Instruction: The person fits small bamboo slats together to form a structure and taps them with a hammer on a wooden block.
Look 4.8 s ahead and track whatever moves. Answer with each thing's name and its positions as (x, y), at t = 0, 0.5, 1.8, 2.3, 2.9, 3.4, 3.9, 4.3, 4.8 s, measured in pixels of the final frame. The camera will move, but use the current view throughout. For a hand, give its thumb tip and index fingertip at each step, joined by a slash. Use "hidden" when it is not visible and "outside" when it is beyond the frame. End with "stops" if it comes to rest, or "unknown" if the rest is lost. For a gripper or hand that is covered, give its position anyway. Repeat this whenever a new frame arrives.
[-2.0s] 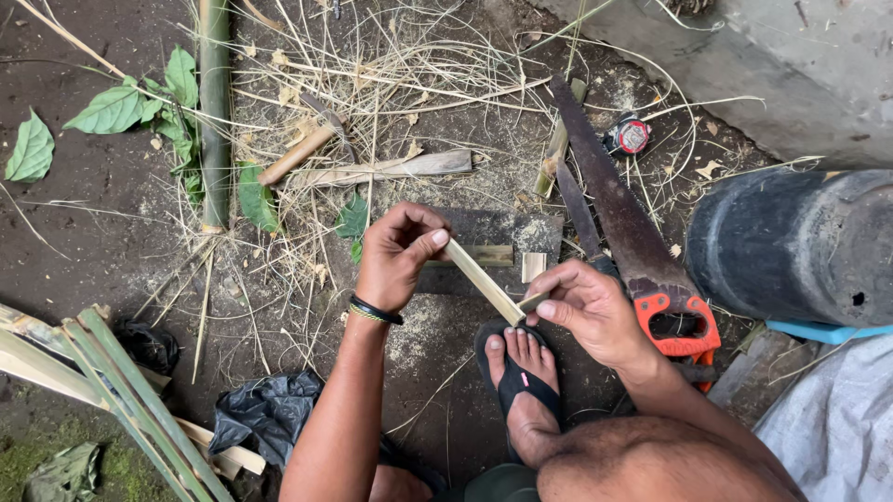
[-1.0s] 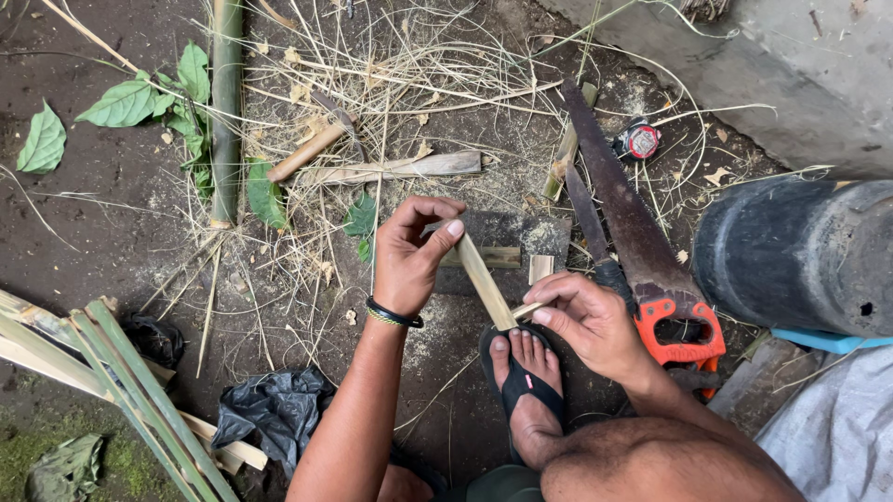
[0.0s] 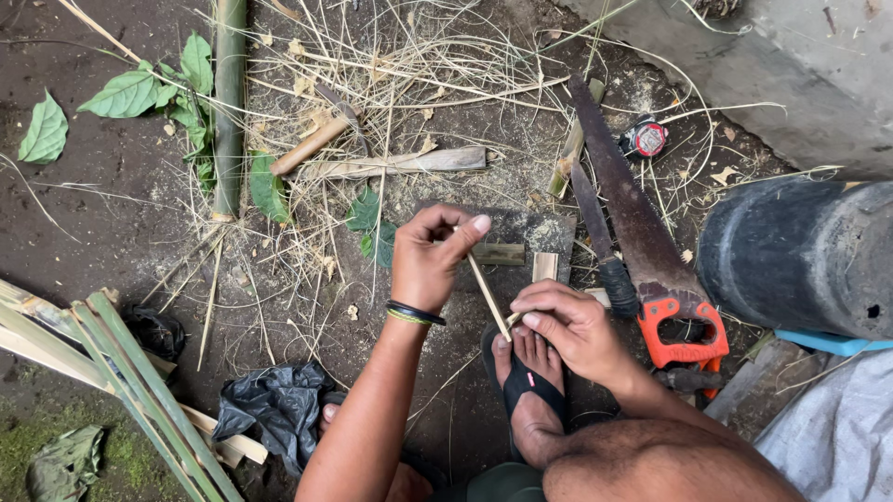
pale flat bamboo slat: (484, 289) (493, 289) (527, 276) (519, 275) (528, 272) (536, 273) (530, 275) (497, 261) (523, 328)
short curved green bamboo piece: (518, 317) (541, 309) (562, 264) (554, 277) (552, 281) (554, 283) (551, 287) (521, 262) (568, 340)
left hand: (484, 224)/(474, 232) (463, 223)/(465, 248) (551, 297)/(542, 261) (535, 292)/(534, 259) (540, 302)/(536, 285) (545, 308)/(545, 284) (543, 307)/(540, 290) (512, 285)/(504, 268) (541, 359)/(537, 332)
right hand: (529, 316)/(519, 307) (546, 322)/(535, 293) (581, 265)/(558, 241) (570, 283)/(559, 264) (567, 292)/(560, 275) (569, 292)/(566, 273) (564, 293)/(557, 274) (554, 281)/(543, 257) (608, 348)/(593, 322)

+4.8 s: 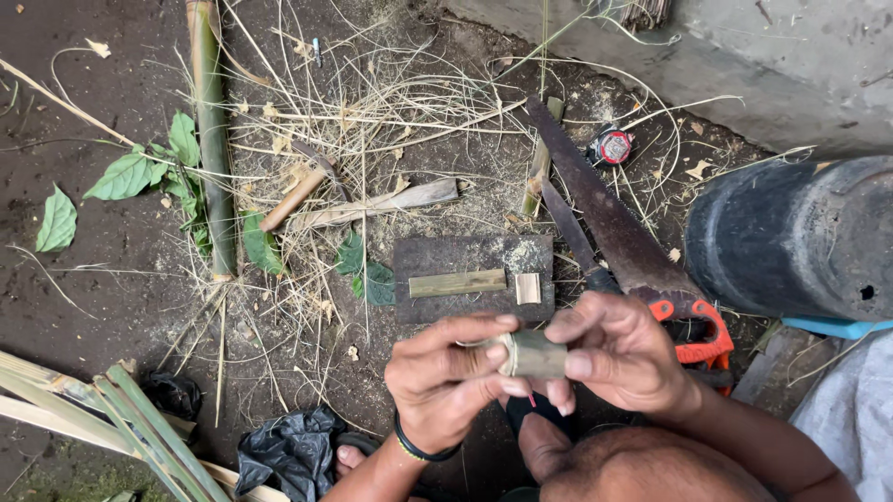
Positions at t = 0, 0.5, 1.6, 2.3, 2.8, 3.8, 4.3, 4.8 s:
pale flat bamboo slat: (488, 349) (493, 362) (414, 288) (402, 298) (419, 291) (417, 288) (409, 290) (361, 283)
short curved green bamboo piece: (537, 356) (553, 374) (547, 278) hidden hidden hidden (453, 253) (483, 195)
left hand: (508, 378)/(502, 351) (533, 419)/(520, 381) (457, 282)/(445, 251) (446, 288)/(416, 229) (455, 285)/(445, 250) (438, 274)/(422, 250) (448, 282)/(420, 234) (303, 397)/(303, 353)
right hand: (577, 360)/(558, 335) (588, 375)/(573, 352) (551, 282)/(541, 272) (454, 275)/(448, 261) (462, 241)/(463, 245) (480, 205)/(483, 173) (463, 260)/(466, 249) (488, 200)/(488, 189)

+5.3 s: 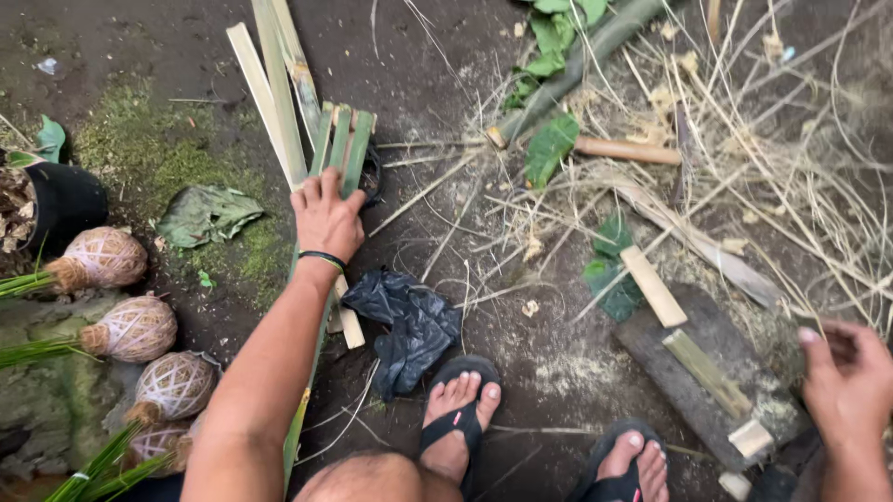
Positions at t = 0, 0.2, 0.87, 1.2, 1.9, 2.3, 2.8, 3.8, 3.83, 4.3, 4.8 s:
short curved green bamboo piece: (805, 321) (812, 331) (818, 354) (819, 372) (708, 361) (703, 373) (697, 379) (699, 385) (699, 386) (698, 392) (693, 395)
small crumpled black plastic bag: (367, 176) (367, 176) (399, 162) (435, 173) (446, 181) (450, 183) (448, 182) (452, 171) (452, 171) (452, 182) (453, 182)
green bamboo slat frame: (317, 272) (298, 250) (315, 221) stops
long bamboo strip with a node: (299, 72) (299, 72) (342, 80) (350, 76) stops
left hand: (349, 216)/(357, 199) (335, 197)/(341, 182) (436, 182)/(429, 179) (427, 176)/(427, 169) (437, 192)/(444, 175) (439, 189)/(445, 172) (437, 189)/(443, 168) (440, 168)/(440, 157) (440, 167)/(441, 157) (434, 173)/(445, 164) (437, 163)/(445, 161)
right hand: (806, 337)/(818, 338) (811, 355)/(821, 356) (812, 371)/(818, 369) (816, 390)/(826, 387) (713, 378)/(718, 366) (710, 387)/(714, 372) (703, 393)/(707, 378) (705, 401)/(710, 384) (705, 402)/(709, 385) (704, 407)/(708, 391) (700, 409)/(704, 394)

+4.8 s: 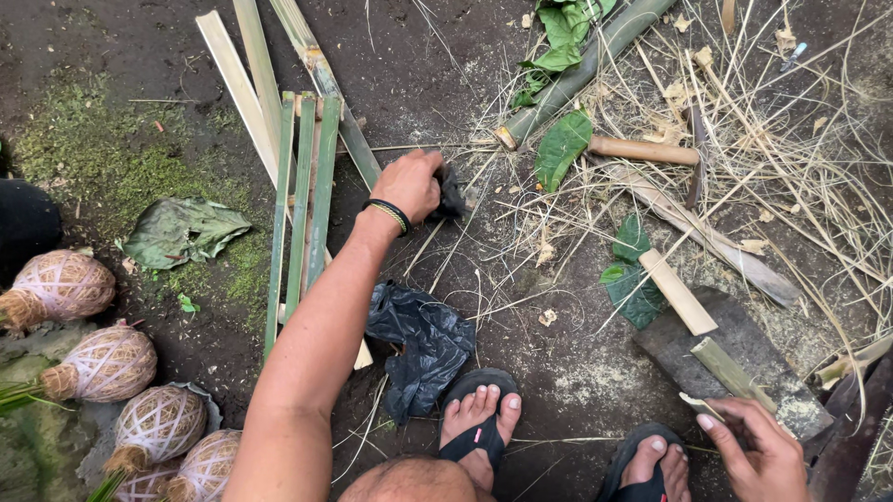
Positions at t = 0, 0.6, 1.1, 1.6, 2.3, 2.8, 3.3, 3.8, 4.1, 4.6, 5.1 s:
pale flat bamboo slat: (677, 291) (677, 291) (677, 291) (677, 291) (677, 291) (677, 291) (649, 284) (679, 310) (676, 310) (683, 321) (668, 310)
short curved green bamboo piece: (702, 407) (706, 409) (713, 406) (715, 423) (740, 384) (736, 354) (748, 344) (773, 319) stops
left hand: (429, 177)/(437, 175) (457, 211)/(454, 189) (603, 374)/(622, 370) (616, 363)/(634, 358) (617, 385)/(625, 372) (660, 394)/(663, 379) (662, 282)/(687, 277) (724, 318)/(723, 317) (727, 331)/(727, 329) (749, 349)/(754, 330) (833, 376)/(825, 369)
right hand: (708, 419)/(710, 404) (718, 425)/(724, 410) (738, 425)/(742, 410) (747, 440)/(750, 425) (777, 408)/(788, 381) (790, 379)/(782, 361) (801, 370)/(797, 343) (843, 433)/(859, 418) outside/(846, 491) outside outside

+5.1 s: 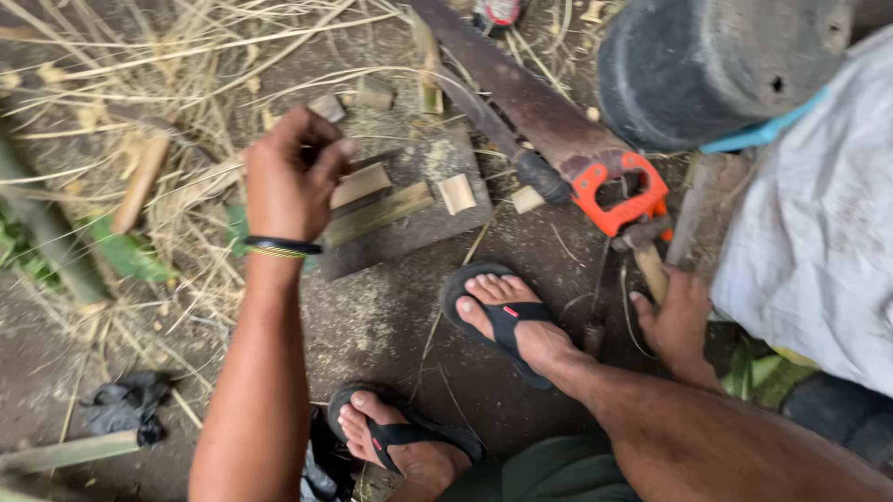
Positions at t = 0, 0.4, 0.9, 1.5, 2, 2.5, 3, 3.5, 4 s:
hammer with wooden handle and long thin head: (142, 183) (142, 183) (142, 183) (155, 164) (187, 197) (157, 197) (308, 132) (496, 158) (501, 167)
left hand: (346, 140)/(334, 148) (347, 152)/(342, 155) (131, 139)/(130, 134) (150, 195)/(134, 197) (172, 210)/(186, 212) (162, 218)/(176, 216) (305, 194)/(307, 171) (354, 149)/(342, 151) (347, 152)/(349, 152)
right hand: (636, 297)/(664, 267) (641, 274)/(669, 253) (531, 199)/(529, 184) (519, 209)/(513, 198) (499, 212)/(494, 204) (389, 103)/(386, 94) (316, 143)/(286, 102) (468, 157)/(454, 140) (481, 166)/(476, 143)

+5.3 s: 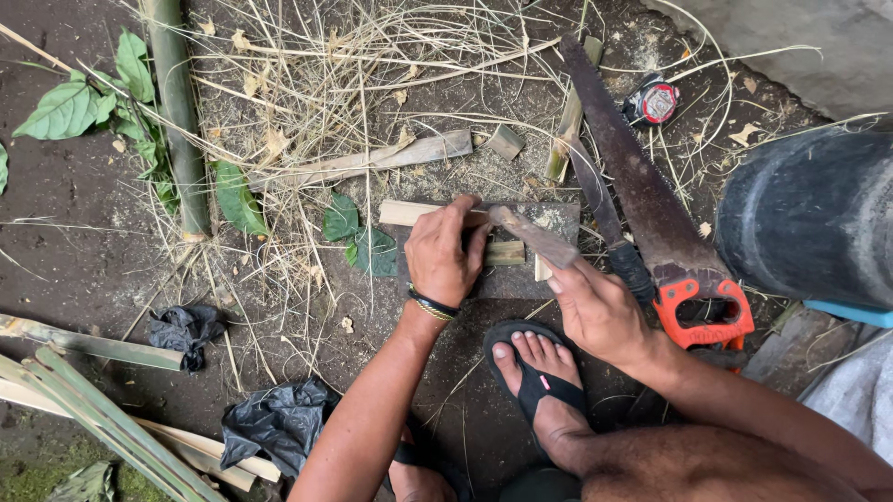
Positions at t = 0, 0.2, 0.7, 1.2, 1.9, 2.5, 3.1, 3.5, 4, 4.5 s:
pale flat bamboo slat: (433, 215) (432, 215) (433, 218) (431, 218) (430, 218) (431, 219) (438, 217) (445, 210) (448, 229) (475, 255)
short curved green bamboo piece: (507, 142) (507, 142) (507, 142) (507, 142) (507, 142) (507, 142) (507, 142) (507, 142) (493, 149) (539, 254)
hammer with wooden handle and long thin head: (558, 272) (561, 277) (555, 274) (571, 268) (551, 273) (549, 271) (655, 175) (646, 182) stops
left hand: (484, 225)/(474, 198) (483, 225)/(473, 200) (483, 226)/(473, 201) (480, 227)/(475, 204) (482, 227)/(478, 217) (482, 227)/(477, 220) (460, 231)/(469, 203) (462, 230)/(457, 195) (450, 254)/(447, 200) (503, 287)/(498, 227)
right hand: (554, 283)/(552, 266) (557, 290)/(555, 272) (551, 288)/(554, 273) (572, 288)/(572, 255) (554, 289)/(552, 258) (553, 286)/(548, 260) (655, 209)/(668, 169) (587, 178)/(589, 163) (496, 172)/(490, 136) (533, 282)/(537, 234)

